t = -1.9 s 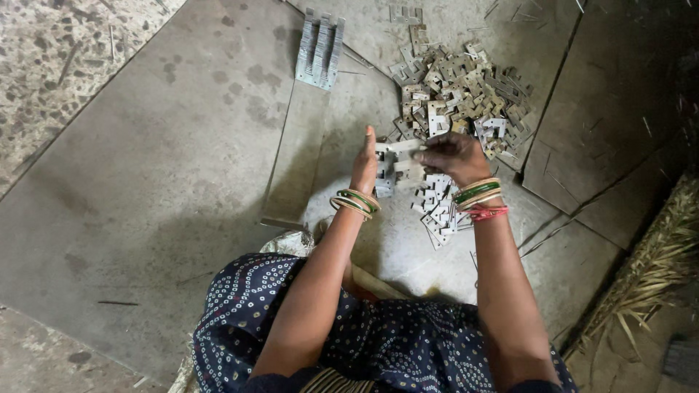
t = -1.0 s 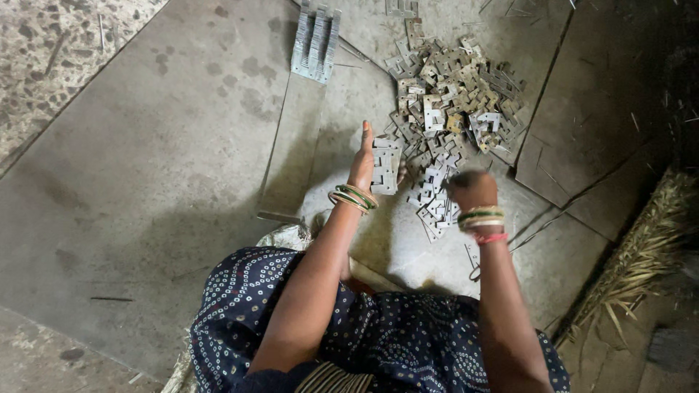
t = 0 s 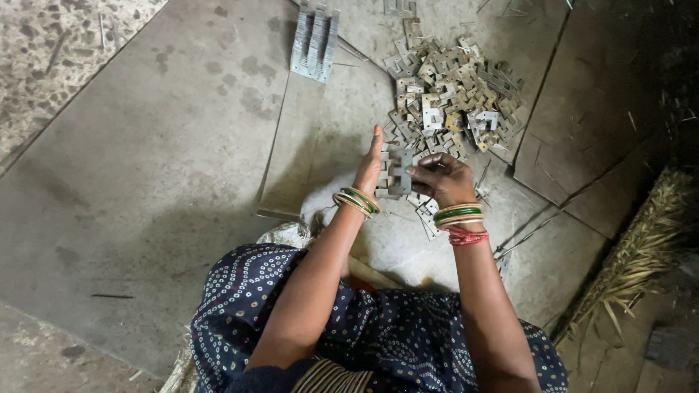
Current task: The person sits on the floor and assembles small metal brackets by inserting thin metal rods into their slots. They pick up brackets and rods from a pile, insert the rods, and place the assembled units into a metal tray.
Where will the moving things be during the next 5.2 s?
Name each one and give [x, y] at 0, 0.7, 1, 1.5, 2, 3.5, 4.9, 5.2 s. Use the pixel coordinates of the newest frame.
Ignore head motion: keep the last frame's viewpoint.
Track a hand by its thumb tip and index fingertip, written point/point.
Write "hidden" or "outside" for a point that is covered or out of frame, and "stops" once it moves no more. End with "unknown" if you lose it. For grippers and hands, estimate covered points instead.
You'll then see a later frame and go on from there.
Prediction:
notched metal bracket: [402, 172] [385, 176] [391, 177] hidden hidden hidden hidden hidden
left hand: [375, 127]/[385, 135] [358, 133]/[396, 145] [365, 131]/[393, 148] [378, 129]/[385, 139] [382, 130]/[392, 144] [381, 132]/[397, 150] [395, 148]/[406, 155] [388, 143]/[397, 149]
right hand: [411, 168]/[419, 165] [453, 199]/[460, 199] [433, 195]/[451, 187] [433, 184]/[439, 186] [442, 192]/[444, 187] [434, 223]/[441, 204] [418, 210]/[418, 188] [382, 262]/[398, 222]

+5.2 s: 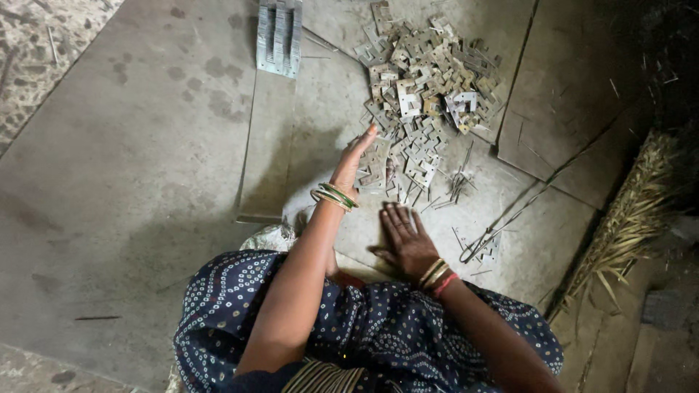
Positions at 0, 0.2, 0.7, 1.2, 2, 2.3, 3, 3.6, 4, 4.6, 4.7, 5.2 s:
left hand: [371, 129]/[381, 135] [373, 126]/[383, 135] [363, 124]/[377, 137] [378, 133]/[382, 139] [390, 148]/[390, 147] [380, 135]/[381, 141] [382, 133]/[386, 137] [383, 137]/[387, 140] [380, 134]/[385, 134] [384, 139]/[390, 139] [388, 141]/[392, 137] [378, 131]/[382, 134]
right hand: [377, 249]/[389, 208] [401, 256]/[410, 212] [401, 198]/[406, 181] [439, 199]/[446, 196] [426, 175]/[425, 153] [430, 154]/[432, 146] [429, 176]/[435, 171] [411, 190]/[404, 172] [420, 170]/[419, 162] [423, 175]/[418, 158] [424, 186]/[421, 170] [413, 176]/[410, 156]

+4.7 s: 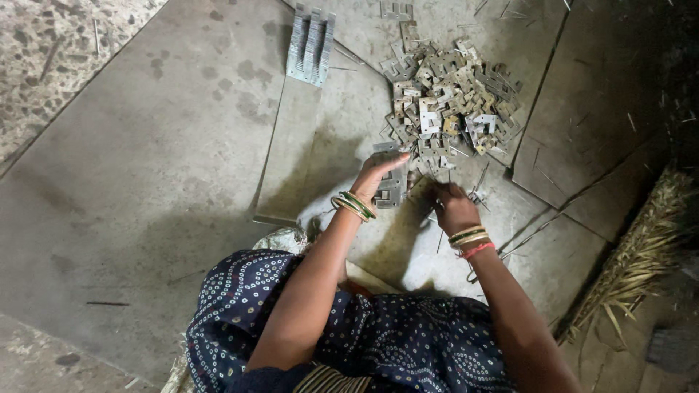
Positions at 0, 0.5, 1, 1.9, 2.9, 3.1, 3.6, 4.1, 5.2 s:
left hand: [405, 157]/[409, 153] [397, 147]/[400, 150] [394, 149]/[400, 153] [403, 161]/[408, 157] [398, 156]/[401, 155] [400, 156]/[401, 156] [398, 153]/[399, 149] stops
right hand: [435, 204]/[434, 188] [426, 193]/[424, 174] [436, 182]/[442, 174] [433, 156]/[436, 140] [413, 191]/[413, 179] [417, 199]/[424, 188] [435, 163]/[449, 161] [464, 174]/[465, 169] [431, 184]/[435, 178]

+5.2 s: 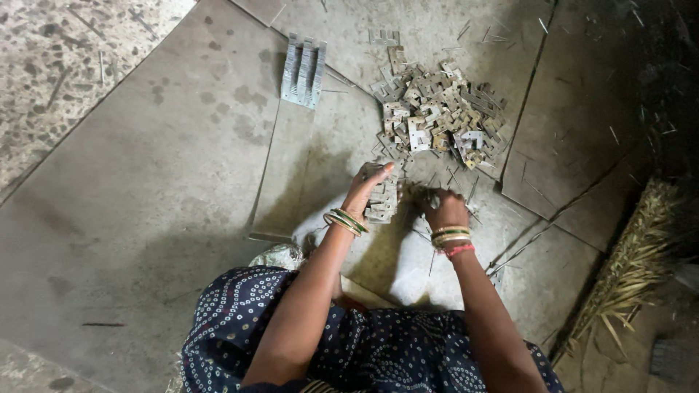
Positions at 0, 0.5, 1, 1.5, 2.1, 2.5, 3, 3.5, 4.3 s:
stack of notched metal brackets: [381, 195] [383, 192] [382, 191] [358, 177] [363, 178] [367, 180] [376, 184] [320, 145] [288, 180]
dark notched metal bracket: hidden hidden [433, 207] [419, 194] [440, 224] [435, 210] hidden hidden hidden
left hand: [388, 168]/[390, 167] [389, 167]/[388, 162] [389, 169]/[390, 163] [344, 143]/[360, 150] [349, 145]/[363, 151] [357, 152]/[367, 155] [386, 171]/[385, 160] [334, 162]/[312, 113] [298, 207]/[291, 157]
right hand: [426, 200]/[430, 194] [423, 195]/[431, 193] [424, 204]/[433, 203] [417, 196]/[419, 195] [431, 222]/[432, 217] [437, 220]/[440, 213] [410, 172]/[399, 165] [351, 185]/[360, 166] [289, 208]/[297, 149]

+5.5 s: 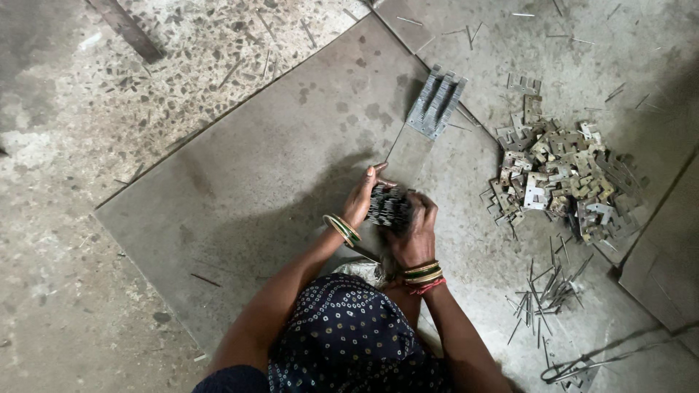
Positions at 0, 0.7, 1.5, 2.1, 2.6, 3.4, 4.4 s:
stack of notched metal brackets: [389, 207] [390, 208] [384, 204] [425, 135] stops
left hand: [372, 167]/[388, 162] [372, 168]/[391, 162] [381, 165]/[386, 149] [403, 203]/[385, 167] [406, 192]/[390, 159] [453, 269]/[461, 233] outside
right hand: [384, 227]/[411, 190] [379, 225]/[415, 183] [373, 224]/[401, 179] [406, 154]/[426, 112] [491, 287]/[521, 247] outside outside

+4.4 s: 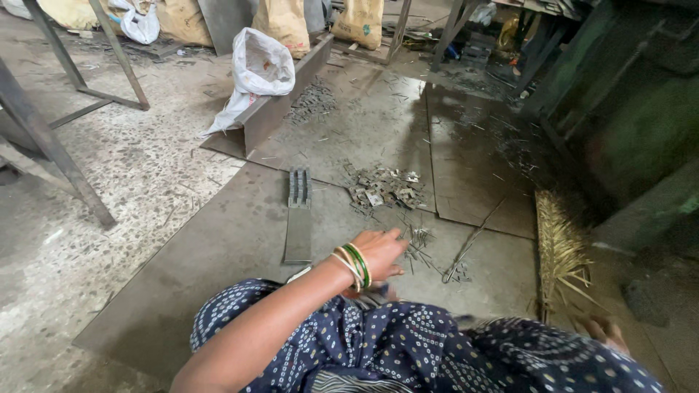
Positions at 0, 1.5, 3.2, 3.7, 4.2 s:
left hand: [401, 274]/[400, 249] [326, 274]/[321, 268] [301, 296]/[298, 293] [301, 281]/[297, 284] [312, 270]/[307, 274]
right hand: [572, 316]/[584, 301] [455, 282]/[469, 284] [410, 192]/[412, 192] unknown

